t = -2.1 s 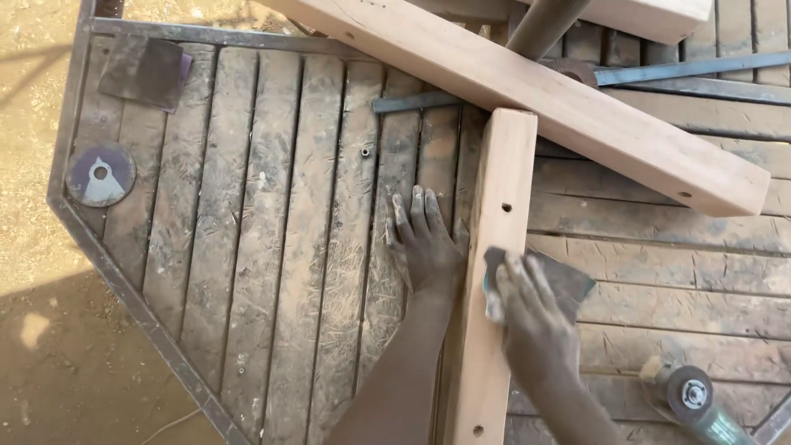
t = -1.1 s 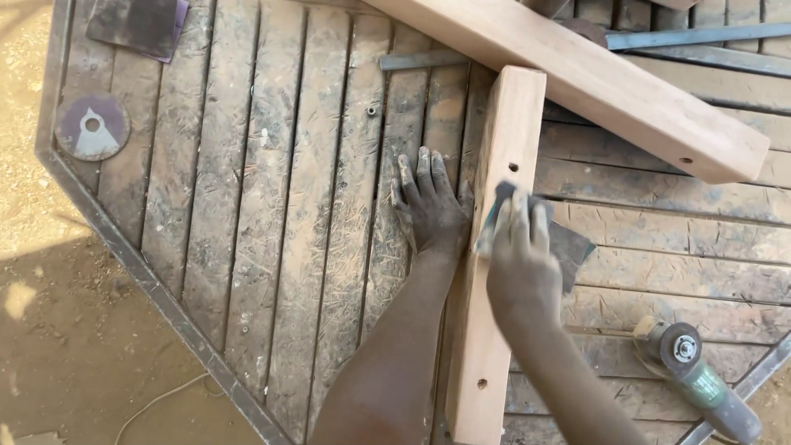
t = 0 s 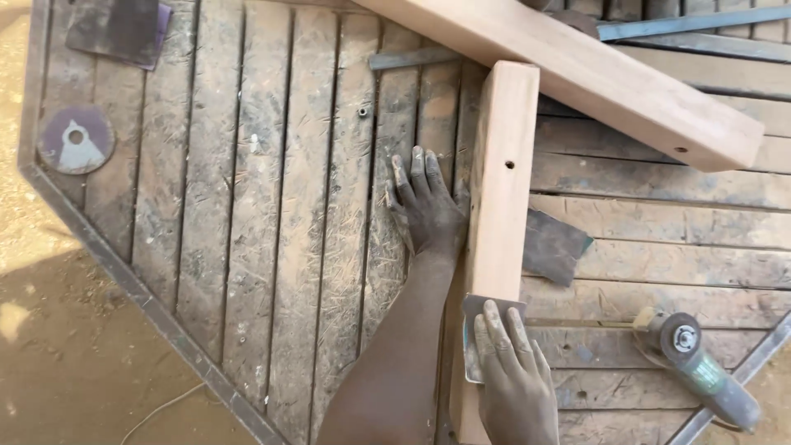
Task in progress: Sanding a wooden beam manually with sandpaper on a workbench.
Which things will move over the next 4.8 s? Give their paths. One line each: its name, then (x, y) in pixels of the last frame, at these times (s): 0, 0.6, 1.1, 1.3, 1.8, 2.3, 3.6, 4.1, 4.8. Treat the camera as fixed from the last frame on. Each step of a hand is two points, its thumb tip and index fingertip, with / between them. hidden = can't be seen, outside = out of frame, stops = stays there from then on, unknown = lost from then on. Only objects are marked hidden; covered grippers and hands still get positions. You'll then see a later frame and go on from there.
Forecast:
dark sandpaper piece: (488, 328) (496, 353) (505, 359) (492, 381) (505, 387) (499, 284) (503, 339) (500, 291) (514, 237)
left hand: (470, 176)/(436, 148) (466, 173)/(434, 151) (459, 223)/(440, 193) (458, 227)/(440, 198) (459, 230)/(442, 201) (463, 230)/(447, 205) (507, 332)/(460, 332) (500, 278)/(467, 282) (505, 246)/(451, 248)
right hand: (501, 340)/(487, 291) (480, 375)/(492, 338) (497, 396)/(492, 351) (496, 404)/(490, 376) (488, 422)/(484, 380) (464, 319)/(490, 282) (503, 328)/(524, 334) (501, 281)/(528, 277) (507, 254)/(528, 260)

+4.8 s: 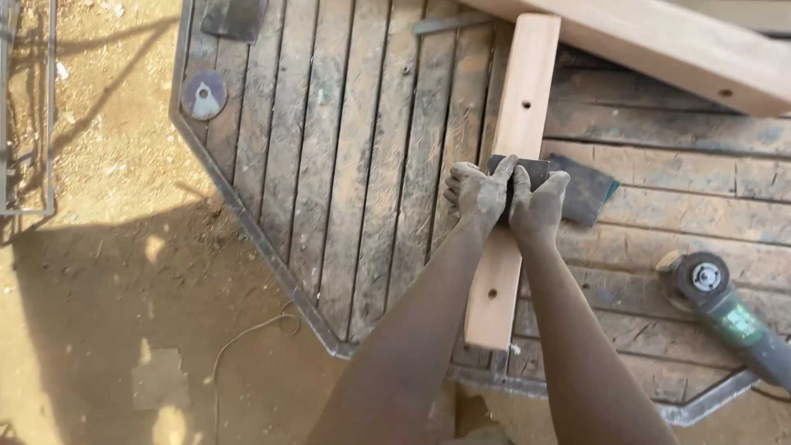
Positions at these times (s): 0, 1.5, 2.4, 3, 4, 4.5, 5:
dark sandpaper piece: (519, 177) (499, 240) (512, 181) (501, 303) (506, 248) (520, 153) (511, 247)
left hand: (507, 181)/(464, 189) (499, 215)/(466, 215) (509, 160)/(459, 164) (499, 296)/(460, 277) unknown
right hand: (512, 192)/(534, 200) (502, 230)/(524, 227) (514, 173)/(539, 174) (507, 297)/(513, 305) (512, 225)/(525, 232) (528, 146)/(540, 154) (516, 239)/(524, 247)

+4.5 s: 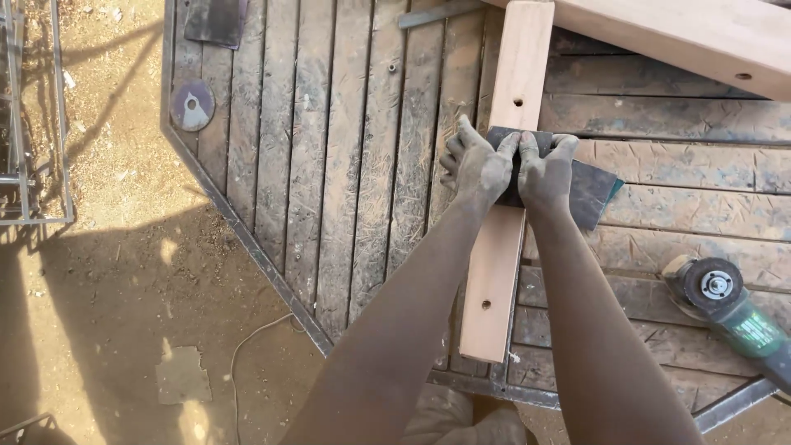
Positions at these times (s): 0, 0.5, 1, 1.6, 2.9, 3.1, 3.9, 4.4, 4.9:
dark sandpaper piece: (519, 151) (508, 253) (539, 31) (484, 221) (490, 204) (455, 325) (461, 310) (516, 101) (485, 234)
left hand: (515, 143)/(462, 127) (503, 241)/(457, 218) (535, 10)/(479, 8) (480, 208)/(459, 218) (478, 193)/(460, 205) (451, 309)/(440, 320) (457, 299)/(438, 305) (502, 89)/(475, 105) (476, 225)/(431, 224)
right hand: (529, 143)/(543, 151) (514, 244)/(524, 252) (547, 19)/(561, 34) (487, 212)/(529, 186) (495, 202)/(528, 199) (462, 316)/(499, 304) (466, 304)/(502, 287) (524, 102)/(564, 81) (493, 225)/(529, 215)

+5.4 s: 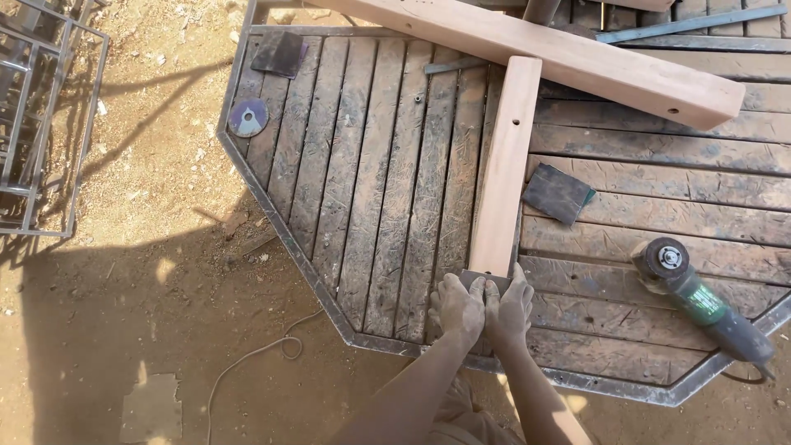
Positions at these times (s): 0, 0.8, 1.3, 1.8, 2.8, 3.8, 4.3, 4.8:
dark sandpaper piece: (484, 288) (530, 81) (494, 252) (492, 235) (507, 145) (502, 155) (501, 120) (505, 132)
short wooden beam: (501, 188) (501, 188) (501, 188) (501, 188) (498, 235) (497, 218) (496, 226) (497, 227)
left hand: (483, 281)/(461, 288) (522, 63)/(484, 80) (491, 241)/(448, 247) (488, 225)/(464, 239) (502, 130)/(488, 143) (516, 130)/(489, 143) (509, 106)/(500, 111) (509, 115)/(498, 121)
right hand: (491, 285)/(518, 267) (530, 83)/(550, 87) (499, 246)/(519, 251) (497, 232)/(521, 238) (508, 137)/(536, 133) (512, 180)/(525, 175) (499, 193)/(526, 188) (500, 193)/(525, 188)

